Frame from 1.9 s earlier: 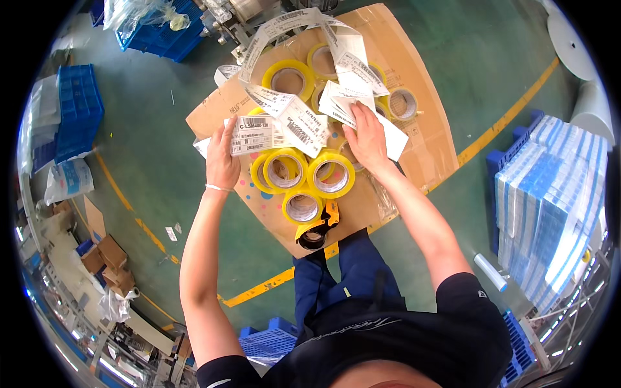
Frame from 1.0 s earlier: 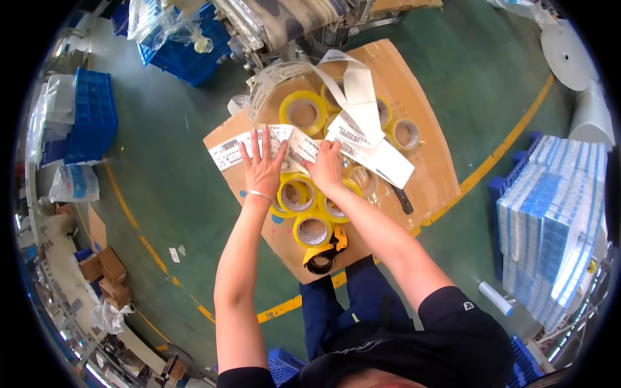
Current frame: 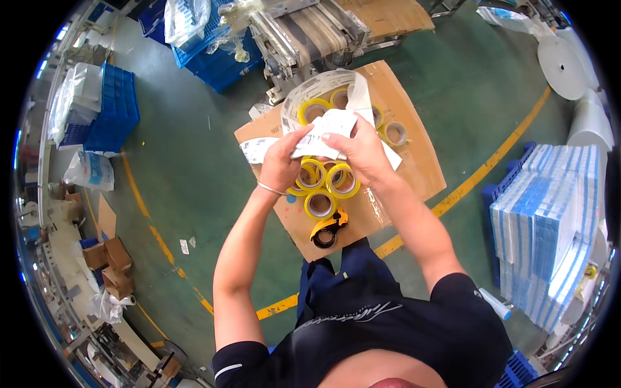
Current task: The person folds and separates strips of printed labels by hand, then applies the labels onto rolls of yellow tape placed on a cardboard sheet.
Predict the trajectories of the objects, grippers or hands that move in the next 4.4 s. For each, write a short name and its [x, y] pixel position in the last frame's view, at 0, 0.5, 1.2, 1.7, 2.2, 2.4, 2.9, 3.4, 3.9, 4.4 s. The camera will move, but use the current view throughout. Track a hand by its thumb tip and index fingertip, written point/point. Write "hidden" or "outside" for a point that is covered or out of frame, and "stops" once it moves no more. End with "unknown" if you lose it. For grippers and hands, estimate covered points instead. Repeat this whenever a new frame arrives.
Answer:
long white printed label strip: [320, 134] [287, 104] [350, 197] [285, 169] [353, 251] [359, 278] [285, 233] [254, 201] [192, 241] [273, 290]
left hand: [305, 151]/[307, 129] [311, 118]/[301, 93] [303, 164]/[338, 96] [270, 163]/[314, 85] [310, 259]/[377, 214] [331, 320]/[399, 248] [185, 228]/[273, 166] [256, 225]/[269, 152] [74, 259]/[167, 111] [293, 335]/[202, 202]
right hand: [327, 133]/[331, 118] [308, 176]/[299, 122] [377, 190]/[339, 144] [375, 212]/[355, 100] [355, 247]/[313, 208] [381, 232]/[332, 223] [337, 282]/[299, 222] [267, 230]/[307, 119] [270, 268]/[272, 129] [302, 322]/[221, 239]

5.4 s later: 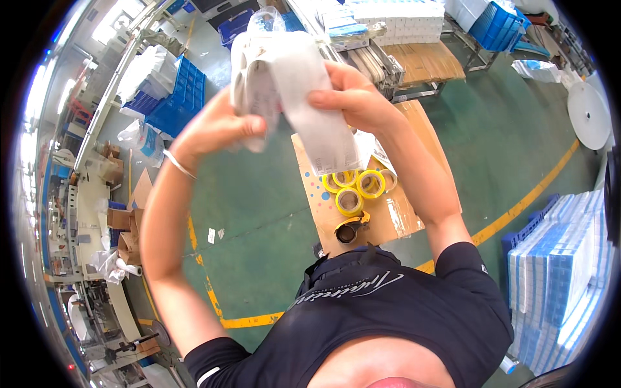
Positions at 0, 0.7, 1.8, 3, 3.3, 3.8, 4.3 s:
long white printed label strip: [289, 85] [242, 105] [242, 122] [279, 143] [340, 143] [404, 167] [411, 172]
shorter white printed label strip: [386, 156] [386, 156] [386, 156] [386, 156] [394, 166] [419, 187] [428, 210]
left hand: [270, 117]/[277, 76] [189, 60]/[215, 37] [203, 108]/[234, 78] [265, 140]/[259, 136] [350, 164]/[338, 143] [399, 177]/[402, 179] [412, 191]/[414, 194]
right hand: [311, 103]/[289, 78] [316, 147]/[301, 119] [311, 157]/[301, 143] [395, 171]/[406, 159] [392, 167]/[402, 163] [414, 193]/[412, 191] [419, 216]/[419, 212]

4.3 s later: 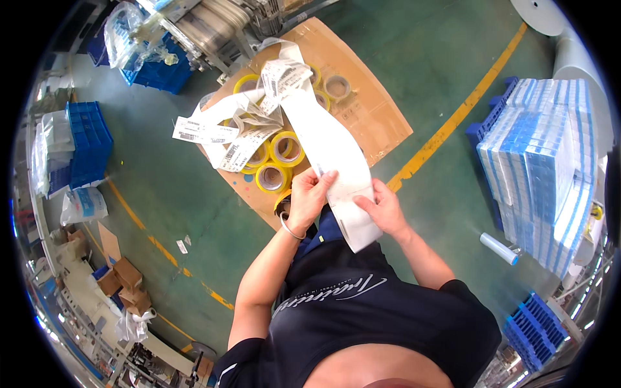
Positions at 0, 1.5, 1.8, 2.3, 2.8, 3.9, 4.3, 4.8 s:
long white printed label strip: [325, 141] [262, 209] [245, 316] [198, 282] [156, 283] [166, 284] [162, 309] [95, 297]
shorter white printed label strip: [357, 228] [361, 119] [341, 217] stops
left hand: [333, 173]/[338, 170] [228, 250]/[231, 241] [239, 368]/[233, 341] [272, 363]/[246, 328] [184, 288]/[184, 262] [182, 285]/[178, 267] [196, 349]/[168, 337] unknown
right hand: [355, 197]/[354, 187] [363, 137]/[365, 134] [299, 176]/[293, 149] [170, 215]/[161, 208] [106, 308]/[83, 277] [141, 259]/[123, 296] [153, 237]/[133, 245] [186, 271]/[179, 249]

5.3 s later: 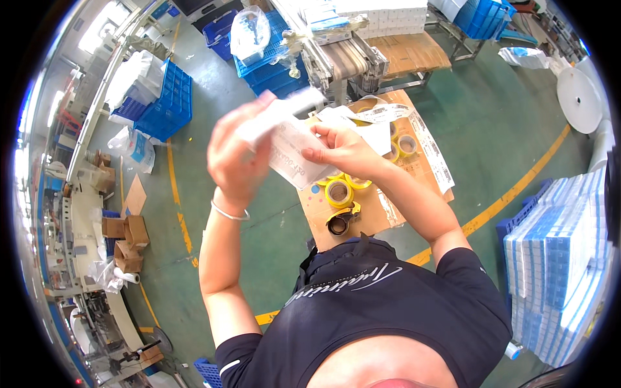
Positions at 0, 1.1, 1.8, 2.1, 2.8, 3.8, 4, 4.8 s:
long white printed label strip: [291, 141] [253, 141] [262, 152] [298, 144] [318, 142] [230, 91] [207, 83] [196, 160]
left hand: [270, 129]/[258, 127] [191, 128]/[204, 112] [177, 157]/[197, 141] [206, 147]/[218, 136] [305, 146]/[312, 147] [183, 62]/[201, 54] [115, 68]/[137, 53] [86, 184]/[89, 166]
right hand: [304, 152]/[296, 144] [314, 154]/[315, 149] [323, 147]/[325, 138] [339, 135]/[339, 126] [333, 110]/[338, 104] [187, 24]/[198, 25] [249, 86]/[244, 66] [289, 151]/[283, 147]

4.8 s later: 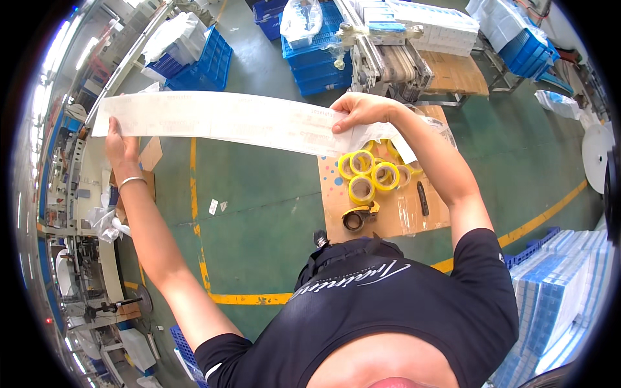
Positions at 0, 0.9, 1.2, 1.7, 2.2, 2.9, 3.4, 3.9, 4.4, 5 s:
long white printed label strip: [238, 118] [332, 167] [332, 173] [314, 114] [281, 58] [241, 97] [217, 80] [222, 113] [233, 172] [241, 250]
left hand: [111, 119]/[118, 103] [322, 173]/[312, 168] [306, 158]/[309, 160] [298, 105]/[307, 98] [230, 30]/[248, 26] [130, 56]/[140, 48] unknown
right hand: [334, 132]/[327, 128] [340, 157]/[342, 147] [342, 134]/[343, 131] [304, 75]/[306, 67] [328, 107]/[323, 78] [318, 150]/[305, 138] [284, 158]/[272, 147] [328, 149]/[311, 133] [358, 199]/[336, 190] [341, 236]/[332, 232]

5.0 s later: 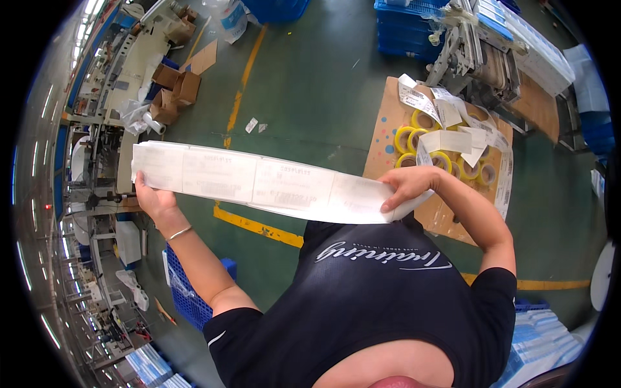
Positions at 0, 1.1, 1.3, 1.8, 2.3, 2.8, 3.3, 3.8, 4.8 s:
long white printed label strip: [272, 184] [372, 153] [371, 114] [424, 80] outside outside [334, 71] [402, 191] [422, 87]
left hand: [138, 172]/[145, 160] [370, 142]/[371, 145] [362, 86]/[367, 86] [405, 23]/[410, 21] unknown
right hand: [384, 213]/[375, 203] [441, 145]/[439, 146] [450, 119]/[441, 118] outside [435, 54]/[422, 30] [391, 82]/[382, 69] [405, 115]/[399, 99] [412, 190]/[422, 170] [434, 19]/[435, 12]

